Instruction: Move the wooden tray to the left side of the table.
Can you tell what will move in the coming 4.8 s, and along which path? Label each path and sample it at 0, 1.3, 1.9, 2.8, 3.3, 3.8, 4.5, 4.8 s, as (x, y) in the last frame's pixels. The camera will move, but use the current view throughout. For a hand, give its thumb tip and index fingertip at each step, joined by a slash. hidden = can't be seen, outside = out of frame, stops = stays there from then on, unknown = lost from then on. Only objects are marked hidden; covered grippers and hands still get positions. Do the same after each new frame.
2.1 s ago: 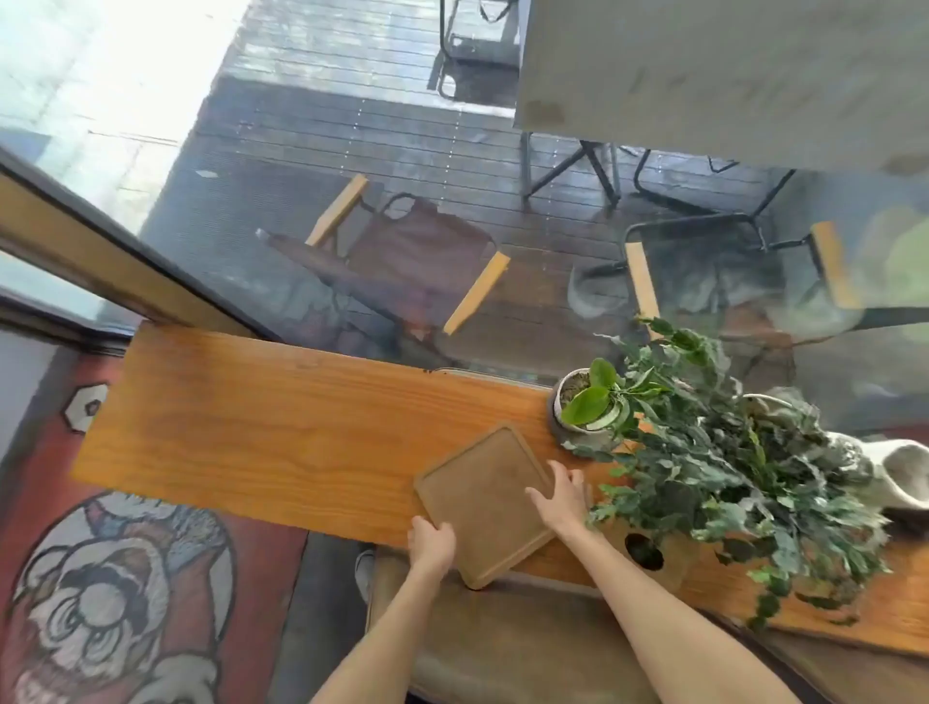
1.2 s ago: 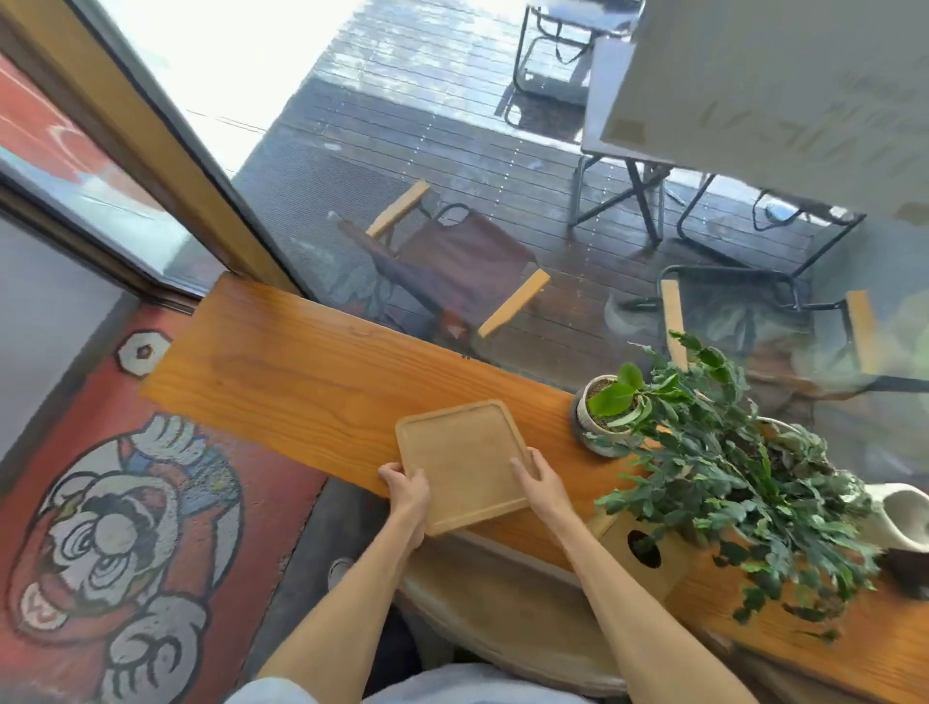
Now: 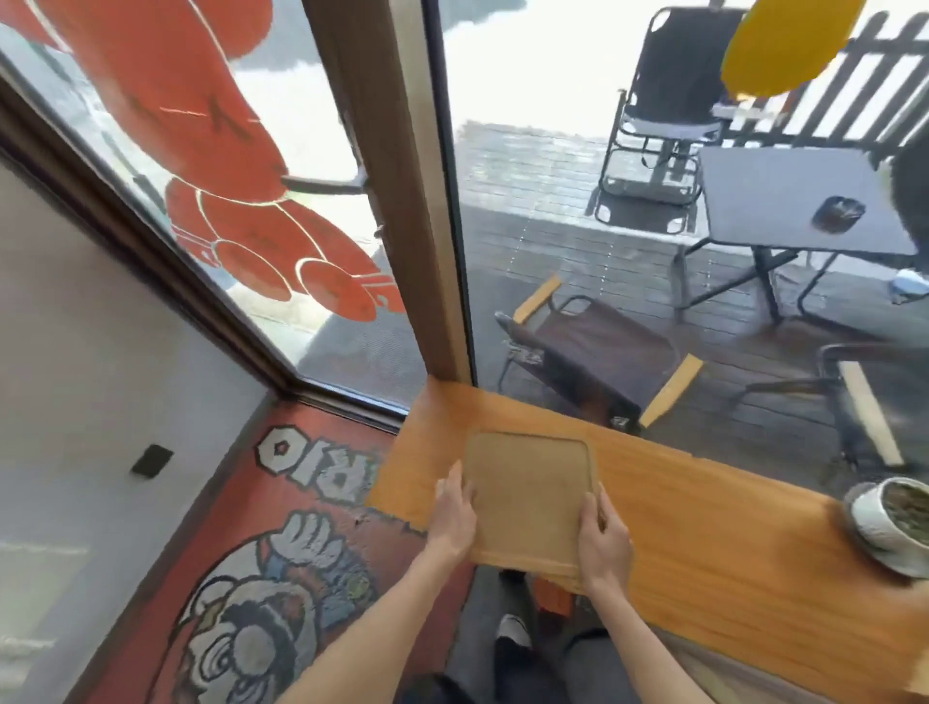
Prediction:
square wooden tray: (528, 502) (510, 458) (512, 457) stops
left hand: (466, 482)/(456, 458) (478, 447)/(475, 418) (470, 491)/(463, 457) (464, 497)/(468, 460) (464, 496)/(469, 460) stops
right hand: (588, 494)/(600, 481) (547, 470)/(571, 456) (525, 511)/(548, 485) (532, 510)/(552, 488) stops

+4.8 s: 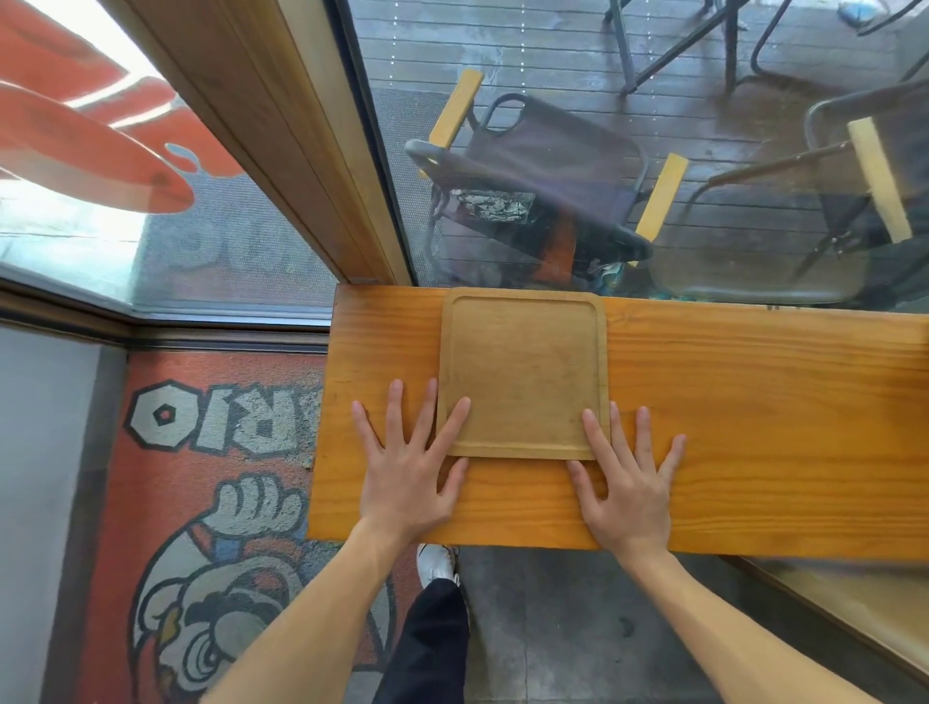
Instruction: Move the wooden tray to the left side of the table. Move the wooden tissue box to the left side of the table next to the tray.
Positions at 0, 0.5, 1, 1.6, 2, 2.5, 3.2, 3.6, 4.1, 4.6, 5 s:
wooden tissue box with oval hole: hidden outside outside outside (909, 450) (575, 487) (401, 484) (412, 454) (398, 457) (408, 451) (403, 449)
left hand: (466, 462)/(459, 398) (450, 458)/(462, 393) (833, 532)/(860, 503) outside outside (728, 696)/(681, 675) (243, 515)/(239, 445) (301, 504)/(294, 445) (293, 506)/(284, 451) (303, 500)/(312, 466) (297, 498)/(308, 474)
right hand: (573, 460)/(592, 411) (584, 469)/(585, 416) outside outside outside (814, 690)/(784, 552) (367, 592)/(410, 537) (377, 535)/(421, 505) (364, 519)/(405, 503) (437, 506)/(456, 517) (410, 504)/(410, 506)

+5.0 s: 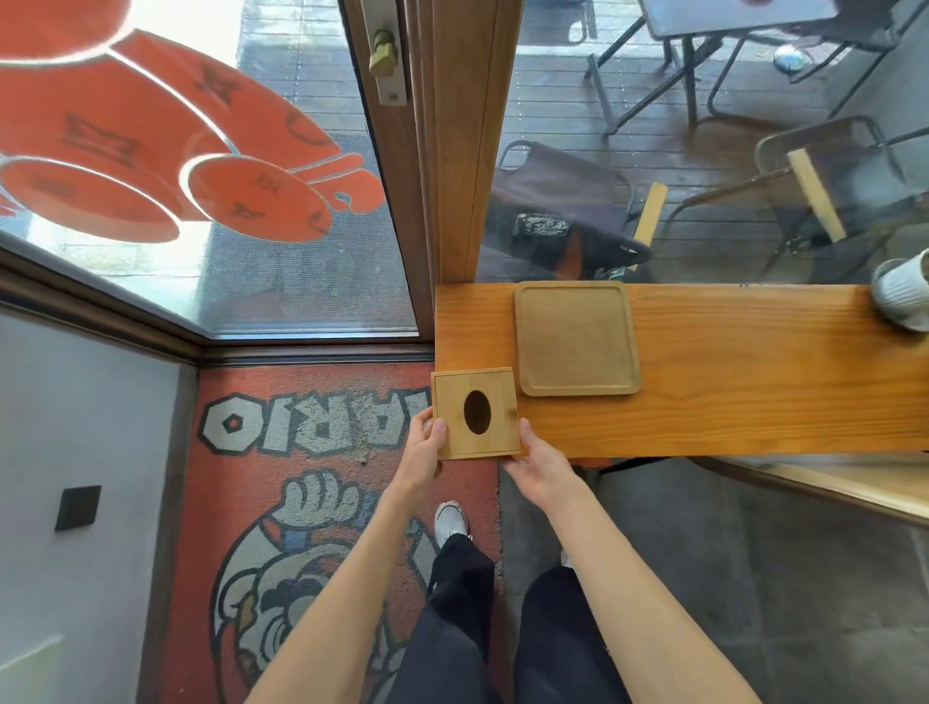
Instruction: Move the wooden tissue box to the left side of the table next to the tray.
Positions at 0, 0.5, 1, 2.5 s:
left hand: (443, 420)/(439, 411) (450, 417)/(437, 405) (449, 417)/(442, 404) (455, 424)/(421, 394)
right hand: (515, 424)/(507, 434) (486, 419)/(518, 397) (484, 420)/(515, 406) (501, 426)/(527, 395)

